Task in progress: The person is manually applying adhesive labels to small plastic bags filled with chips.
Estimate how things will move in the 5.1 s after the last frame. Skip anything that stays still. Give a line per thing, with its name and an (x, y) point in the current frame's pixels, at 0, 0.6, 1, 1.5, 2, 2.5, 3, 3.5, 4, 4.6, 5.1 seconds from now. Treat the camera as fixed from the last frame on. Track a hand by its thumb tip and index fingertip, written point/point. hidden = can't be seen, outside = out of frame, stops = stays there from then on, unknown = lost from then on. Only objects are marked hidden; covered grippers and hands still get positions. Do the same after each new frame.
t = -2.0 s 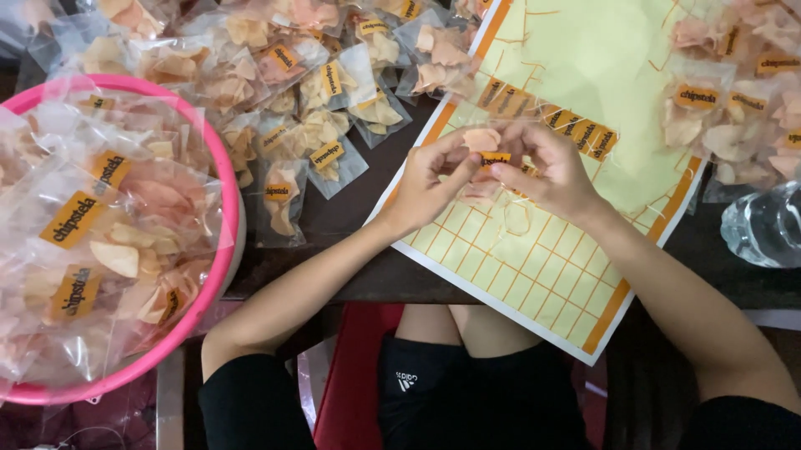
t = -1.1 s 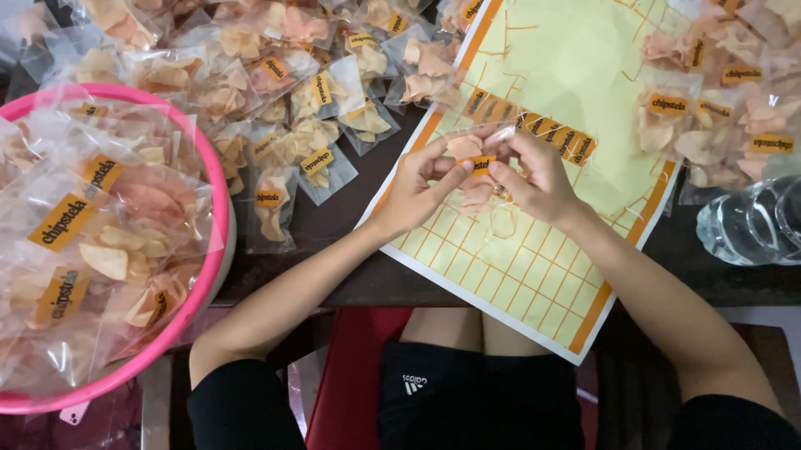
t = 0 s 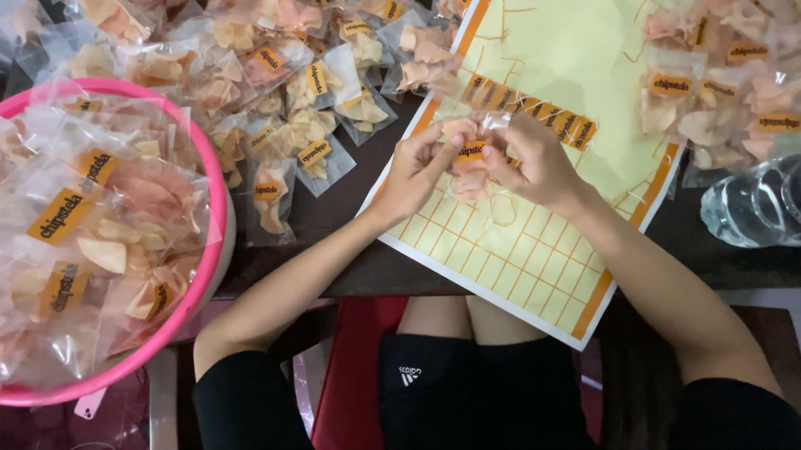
left hand: (474, 131)/(483, 139) (481, 157)/(474, 109) (486, 162)/(482, 109) (479, 142)/(484, 110) (485, 152)/(485, 113) (475, 155)/(480, 125) (492, 168)/(483, 115) (477, 154)/(482, 115) (470, 147)/(485, 123) (477, 157)/(481, 120) (475, 155)/(480, 114)
right hand: (481, 148)/(483, 133) (487, 138)/(488, 126) (482, 139)/(491, 132) (488, 145)/(485, 131) (490, 147)/(485, 135) (481, 159)/(460, 139) (484, 148)/(478, 142) (473, 160)/(475, 143) (469, 164)/(471, 145) (479, 158)/(474, 150) (473, 173)/(482, 161)

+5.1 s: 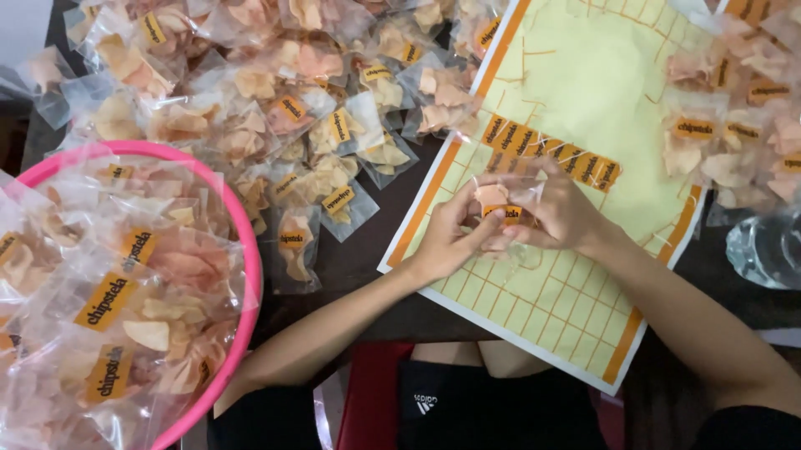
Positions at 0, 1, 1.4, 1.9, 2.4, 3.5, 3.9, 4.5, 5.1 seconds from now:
left hand: (503, 211)/(506, 171) (512, 226)/(508, 167) (512, 218)/(514, 177) (500, 195)/(513, 194) (510, 205)/(521, 182) (512, 205)/(524, 196) (511, 198)/(513, 210) (522, 204)/(521, 208) (520, 210)/(519, 164)
right hand: (501, 229)/(508, 212) (504, 212)/(503, 198) (500, 225)/(493, 200) (508, 220)/(496, 213) (491, 223)/(492, 205) (510, 209)/(511, 200) (507, 216)/(498, 195) (518, 196)/(507, 184) (516, 197)/(505, 193)

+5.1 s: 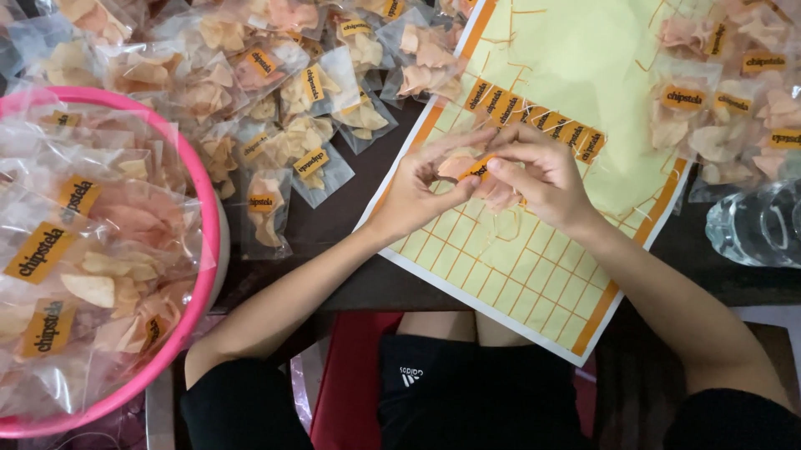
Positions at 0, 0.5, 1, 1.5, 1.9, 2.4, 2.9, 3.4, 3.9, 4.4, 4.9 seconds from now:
labelled clear bag of pink chips: (478, 172) (478, 175) (476, 169) (474, 180) (476, 179) (480, 177) (470, 150) (490, 130) (486, 122) (482, 130) (488, 147)
left hand: (491, 172)/(492, 123) (486, 178)/(486, 120) (487, 170)/(487, 122) (491, 176)/(488, 138) (487, 186)/(485, 143) (499, 194)/(495, 137) (479, 162)/(461, 99) (489, 181)/(470, 115) (473, 156)/(465, 113) (475, 152)/(472, 120) (491, 175)/(484, 140)
right hand: (492, 161)/(481, 158) (503, 157)/(482, 150) (484, 171)/(482, 154) (470, 189)/(486, 161) (496, 170)/(486, 163) (500, 162)/(477, 155) (474, 187)/(461, 151) (487, 161)/(477, 120) (495, 148)/(478, 134) (501, 138)/(487, 119) (501, 146)/(497, 137)

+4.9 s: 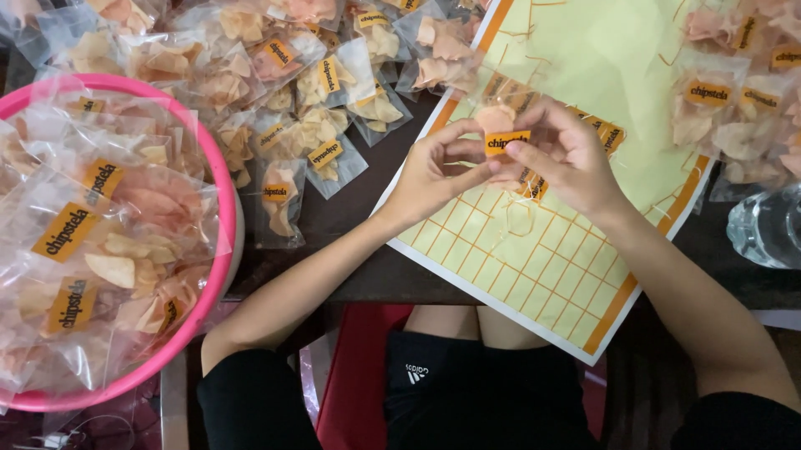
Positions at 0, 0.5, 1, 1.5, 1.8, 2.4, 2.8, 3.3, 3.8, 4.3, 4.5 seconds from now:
labelled clear bag of pink chips: (504, 141) (499, 149) (493, 144) (503, 118) (468, 112) (534, 22) outside outside hidden hidden hidden
unlabelled clear bag of pale chips: (447, 75) (447, 75) (447, 75) (447, 75) (447, 75) (447, 75) (447, 75) (447, 75) (447, 75) (447, 75) (459, 33)
left hand: (507, 169)/(500, 134) (490, 143)/(499, 151) (477, 129)/(492, 115) (480, 164)/(481, 137) (459, 154)/(451, 110) (519, 57)/(508, 12) (486, 39)/outside (459, 62)/(457, 38) (459, 113)/(467, 74) (447, 100)/(453, 95) (450, 96)/(459, 91)
right hand: (518, 142)/(514, 132) (521, 145)/(511, 137) (503, 177)/(489, 172) (494, 151)/(480, 132) (477, 93)/(466, 126) (485, 56)/(464, 67) (475, 61)/(467, 59) (528, 82)/(530, 80) (542, 121)/(531, 114) (536, 120)/(518, 111) (536, 119)/(519, 110)

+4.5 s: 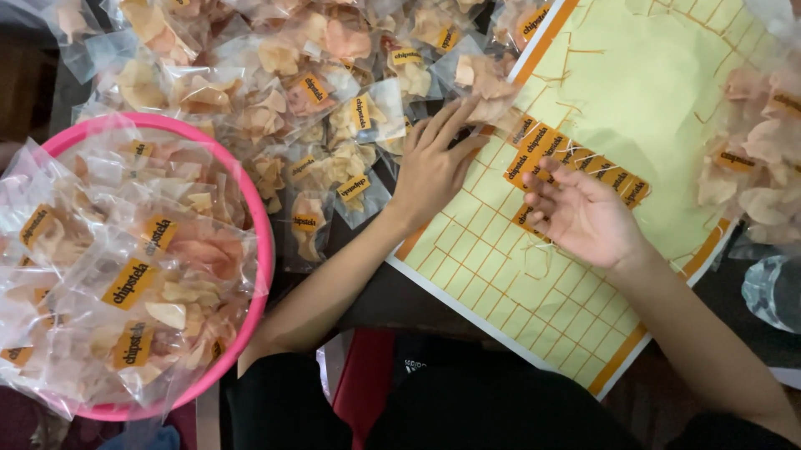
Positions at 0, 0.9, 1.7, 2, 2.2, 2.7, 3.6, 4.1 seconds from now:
unlabelled clear bag of pale chips: (489, 111) (496, 180) (494, 172) (492, 172) (493, 173) (494, 175) (489, 175) (487, 177)
left hand: (475, 146)/(484, 141) (512, 196)/(498, 176) (507, 220)/(513, 195) (507, 220)/(513, 197) (506, 219)/(512, 200) (505, 219)/(511, 202) (507, 217)/(518, 204) (506, 218)/(518, 205)
right hand: (557, 175)/(541, 163) (547, 194)/(543, 200) (527, 221)/(531, 199) (526, 220)/(527, 195) (527, 217)/(527, 198) (526, 218)/(527, 197) (523, 219)/(528, 204) (524, 215)/(529, 207)

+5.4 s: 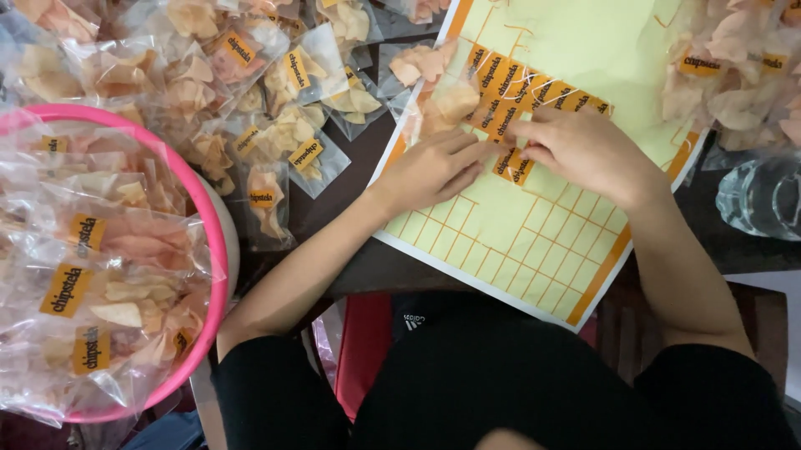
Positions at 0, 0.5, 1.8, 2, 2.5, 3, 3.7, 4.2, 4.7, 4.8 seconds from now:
orange chipstela sticker: (503, 148) (495, 146) (490, 152) (491, 156) (495, 161) (496, 153) (490, 145) (498, 137) (512, 127) (512, 125)
left hand: (483, 173)/(488, 159) (482, 164)/(502, 151) (486, 173)/(496, 126) (473, 169)/(494, 126) (467, 162)/(495, 125) (465, 157)/(493, 124) (467, 157)/(493, 128) (482, 165)/(487, 141) (475, 153)/(486, 147) (475, 155)/(492, 142)
right hand: (526, 150)/(510, 136) (499, 157)/(494, 142) (497, 155)/(471, 135) (503, 159)/(476, 147) (507, 170)/(479, 157) (504, 156)/(482, 142) (495, 150)/(489, 148) (502, 145)/(491, 136) (515, 126)/(518, 120) (516, 127)/(519, 116)

